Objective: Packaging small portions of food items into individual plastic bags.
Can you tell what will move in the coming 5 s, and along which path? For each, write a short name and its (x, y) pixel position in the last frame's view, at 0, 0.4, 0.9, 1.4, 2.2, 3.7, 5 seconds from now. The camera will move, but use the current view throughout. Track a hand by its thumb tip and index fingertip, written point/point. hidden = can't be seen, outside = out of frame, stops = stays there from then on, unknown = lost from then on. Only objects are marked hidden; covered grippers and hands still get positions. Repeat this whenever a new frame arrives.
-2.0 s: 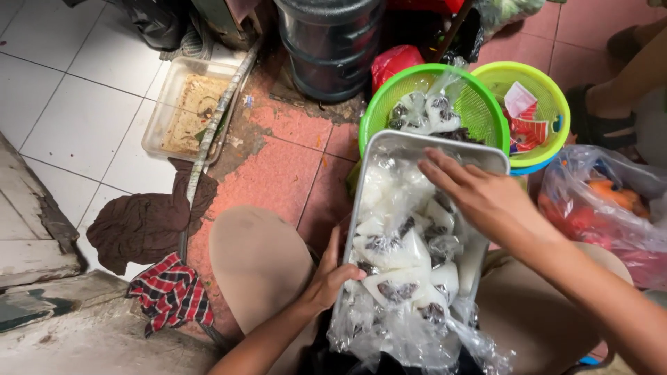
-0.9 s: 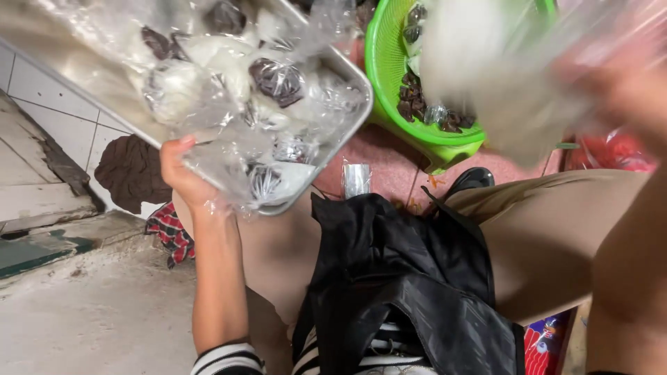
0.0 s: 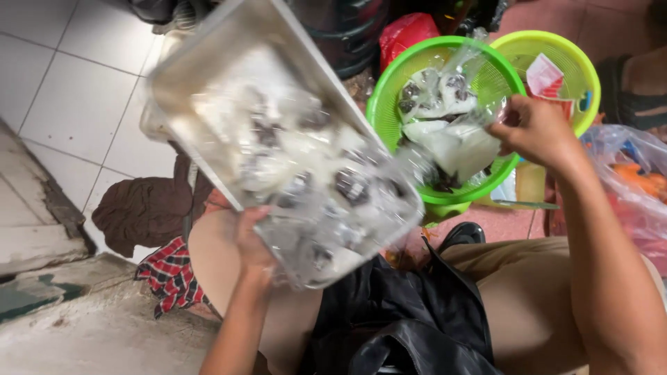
rectangular metal tray: (283, 141) (384, 185) (433, 217) (432, 231) (432, 225) stops
clear bag of white food: (464, 146) (456, 140) (444, 129) (423, 111) (423, 111) (423, 111) hidden
left hand: (258, 209)/(276, 190) (326, 241)/(313, 184) (358, 269)/(347, 202) (364, 276)/(353, 216) (391, 309)/(406, 292) (381, 193)/(379, 191) (390, 155)/(394, 144)
right hand: (488, 129)/(499, 127) (456, 158)/(464, 108) (366, 219)/(376, 156) (372, 320)/(376, 277) (463, 189)/(444, 167) (474, 210)/(466, 162) (430, 155)/(421, 145)

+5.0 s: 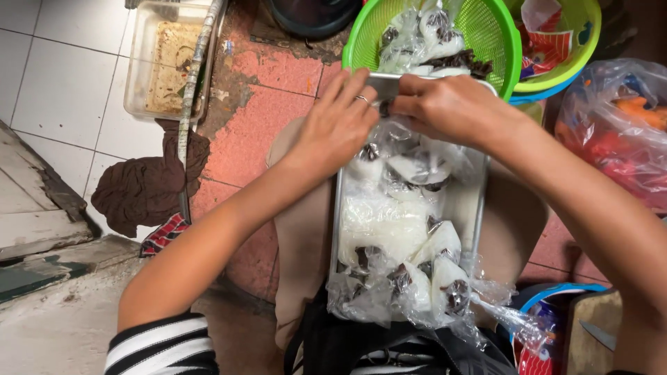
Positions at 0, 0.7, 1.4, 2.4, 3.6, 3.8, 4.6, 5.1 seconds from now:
bunch of bags of white and dark food: hidden hidden hidden (436, 243) (429, 241) (443, 164) (420, 98) (405, 119)
left hand: (366, 122)/(369, 109) (365, 300)/(378, 291) (407, 125)/(423, 104) (354, 291)/(386, 263) (403, 121)/(412, 85) (381, 132)/(379, 106) (390, 272)/(400, 226) (335, 233)/(319, 188)
right hand: (408, 117)/(398, 107) (461, 306)/(428, 240) (456, 281)/(452, 234) (423, 322)/(436, 253) (462, 225)/(449, 206) (477, 133)/(472, 122) (419, 119)/(429, 107) (409, 279)/(348, 224)

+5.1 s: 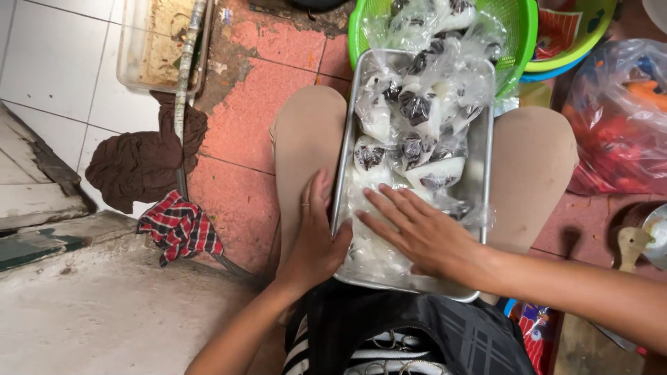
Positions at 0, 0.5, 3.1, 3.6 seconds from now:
rectangular metal tray: (417, 175) (414, 175) (260, 109) (256, 87)
bunch of clear bags of white food: (401, 214) (415, 188) (616, 42) outside
left hand: (343, 220)/(327, 174) (345, 227)/(334, 184) (204, 149)/(208, 137) (224, 112)/(223, 110)
right hand: (417, 268)/(356, 211) (440, 194)/(436, 181) outside/(661, 0) outside

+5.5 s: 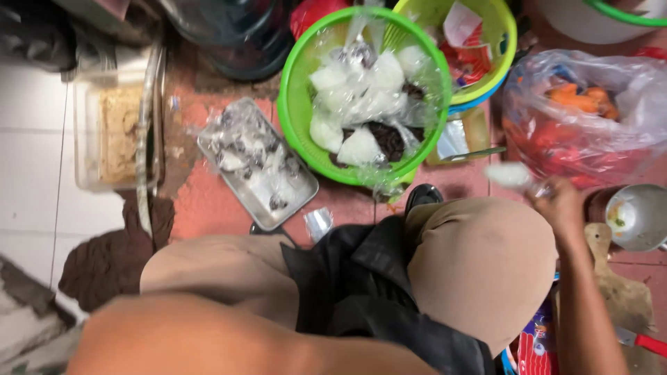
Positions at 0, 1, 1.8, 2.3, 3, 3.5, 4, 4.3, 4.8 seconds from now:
small clear portion bag: (513, 177) (320, 150) (108, 124) (93, 149) (71, 157) (72, 157) (67, 159) (81, 158) (82, 154)
pair of bags of white and dark food: (360, 57) (360, 57) (360, 57) (337, 91) (232, 162) hidden hidden hidden hidden
bag of white and dark food: hidden hidden hidden hidden hidden hidden (334, 85) (275, 96) hidden
right hand: (535, 201)/(543, 195) (342, 151)/(345, 142) (352, 74)/(361, 64) (319, 79)/(331, 75) (208, 128)/(231, 135) (329, 92)/(333, 86) (337, 79)/(350, 67) (285, 76)/(287, 76) (379, 161)/(380, 159)

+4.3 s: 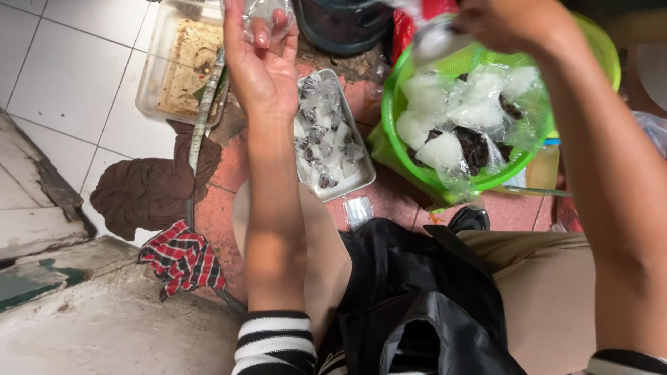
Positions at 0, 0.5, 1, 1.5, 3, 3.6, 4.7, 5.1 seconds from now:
bunch of clear bags of white food: (464, 99) (464, 99) (464, 99) (464, 99) (464, 99) (478, 74) (489, 73) (489, 73)
small clear portion bag: (267, 17) (268, 13) (268, 12) (262, 12) (272, 9) (277, 13) (363, 40) (436, 68)
left hand: (225, 7)/(244, 4) (228, 1)/outside (230, 5)/outside (228, 10)/outside outside (253, 5)/outside (348, 20)/(364, 12) (432, 43)/(455, 42)
right hand: (465, 22)/(461, 24) (486, 152)/(485, 151) (429, 118)/(444, 106) (425, 113)/(422, 78) (507, 146)/(506, 126) (494, 82)/(499, 84) (492, 135)/(492, 123) (486, 152)/(483, 136)

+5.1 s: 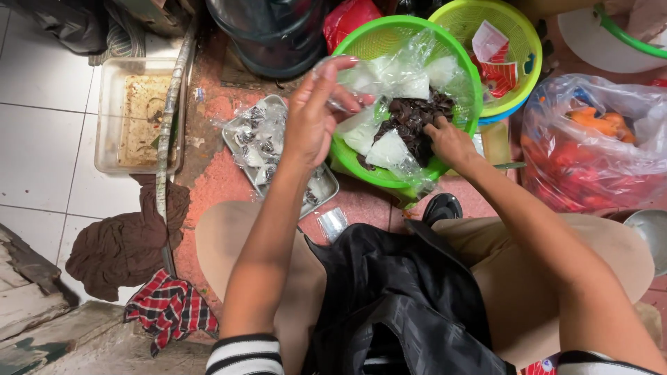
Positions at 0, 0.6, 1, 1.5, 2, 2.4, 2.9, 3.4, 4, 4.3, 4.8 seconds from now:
small clear portion bag: (339, 89) (406, 122) (405, 119) (411, 123) (402, 109) (389, 143) (380, 178) (390, 122) (389, 132) (373, 94) (363, 114)
pinch of dark food pieces: (429, 125) (452, 87) (405, 114) hidden hidden hidden hidden hidden hidden hidden hidden
left hand: (326, 69)/(350, 62) (387, 104)/(408, 102) (370, 101)/(406, 96) (394, 110)/(392, 106) (392, 93)/(387, 84) (402, 116)/(410, 128) (393, 175)/(386, 172) (382, 114)/(389, 107) (379, 111)/(392, 88) (361, 97)/(363, 81) (341, 106)/(353, 104)
right hand: (433, 145)/(426, 131) (458, 94)/(449, 76) (432, 105)/(423, 83) (418, 119)/(437, 117) (411, 118)/(405, 93) (452, 79)/(444, 60) (416, 167)/(419, 164) (423, 144)/(397, 142) (390, 131)/(397, 98) (380, 98)/(388, 69) (374, 100)/(391, 62)

